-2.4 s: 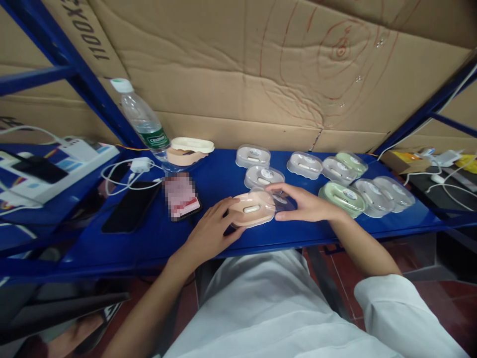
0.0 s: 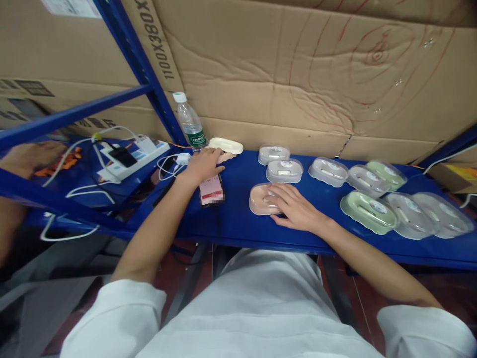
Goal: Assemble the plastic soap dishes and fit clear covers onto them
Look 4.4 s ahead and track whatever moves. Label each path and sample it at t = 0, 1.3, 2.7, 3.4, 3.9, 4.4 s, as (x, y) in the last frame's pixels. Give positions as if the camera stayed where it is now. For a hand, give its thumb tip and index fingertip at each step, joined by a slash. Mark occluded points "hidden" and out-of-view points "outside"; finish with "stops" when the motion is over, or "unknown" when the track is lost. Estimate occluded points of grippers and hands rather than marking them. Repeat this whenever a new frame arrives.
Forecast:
peach soap dish with clear cover: (266, 199) (321, 159) (325, 159) stops
peach soap dish shell: (223, 155) (226, 157) (264, 189) (274, 195) (291, 174) (267, 202)
cream soap dish tray: (226, 145) (226, 145) (226, 145) (242, 156) (259, 190) (266, 204)
clear soap dish cover: hidden hidden (237, 173) (248, 174) stops
left hand: (223, 167)/(222, 155) (222, 167)/(227, 158) (239, 181)/(241, 173) (231, 165)/(235, 162) (238, 199)/(243, 196) (253, 212)/(259, 204)
right hand: (273, 216)/(262, 200) (317, 164)/(327, 151) (272, 209)/(269, 198) (272, 215)/(271, 203) (287, 191)/(286, 178) (273, 218)/(264, 206)

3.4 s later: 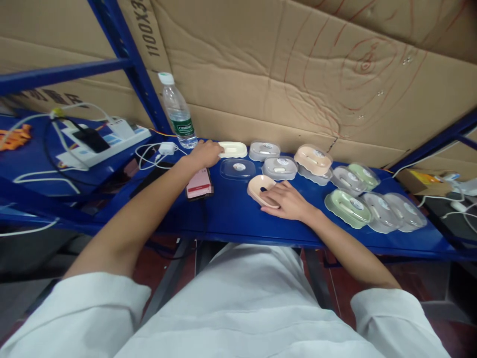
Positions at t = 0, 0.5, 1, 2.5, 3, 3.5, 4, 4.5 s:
peach soap dish shell: (264, 190) (282, 170) (256, 197) (258, 195) (255, 192) (254, 192) (252, 192) (258, 194)
cream soap dish tray: (232, 149) (257, 183) (263, 194) hidden hidden hidden hidden hidden
clear soap dish cover: (238, 169) (238, 169) (238, 169) (259, 187) (257, 187) (255, 188) (252, 188) (260, 188)
left hand: (220, 158)/(224, 155) (227, 193)/(232, 191) (242, 207)/(249, 198) (251, 199)/(256, 193) (249, 203)/(253, 197) (200, 194)/(195, 182) (190, 198)/(190, 193) (260, 210)/(269, 178)
right hand: (261, 210)/(260, 199) (277, 187)/(276, 174) (262, 213)/(253, 201) (263, 213)/(256, 183) (263, 207)/(254, 189) (262, 206)/(254, 187) stops

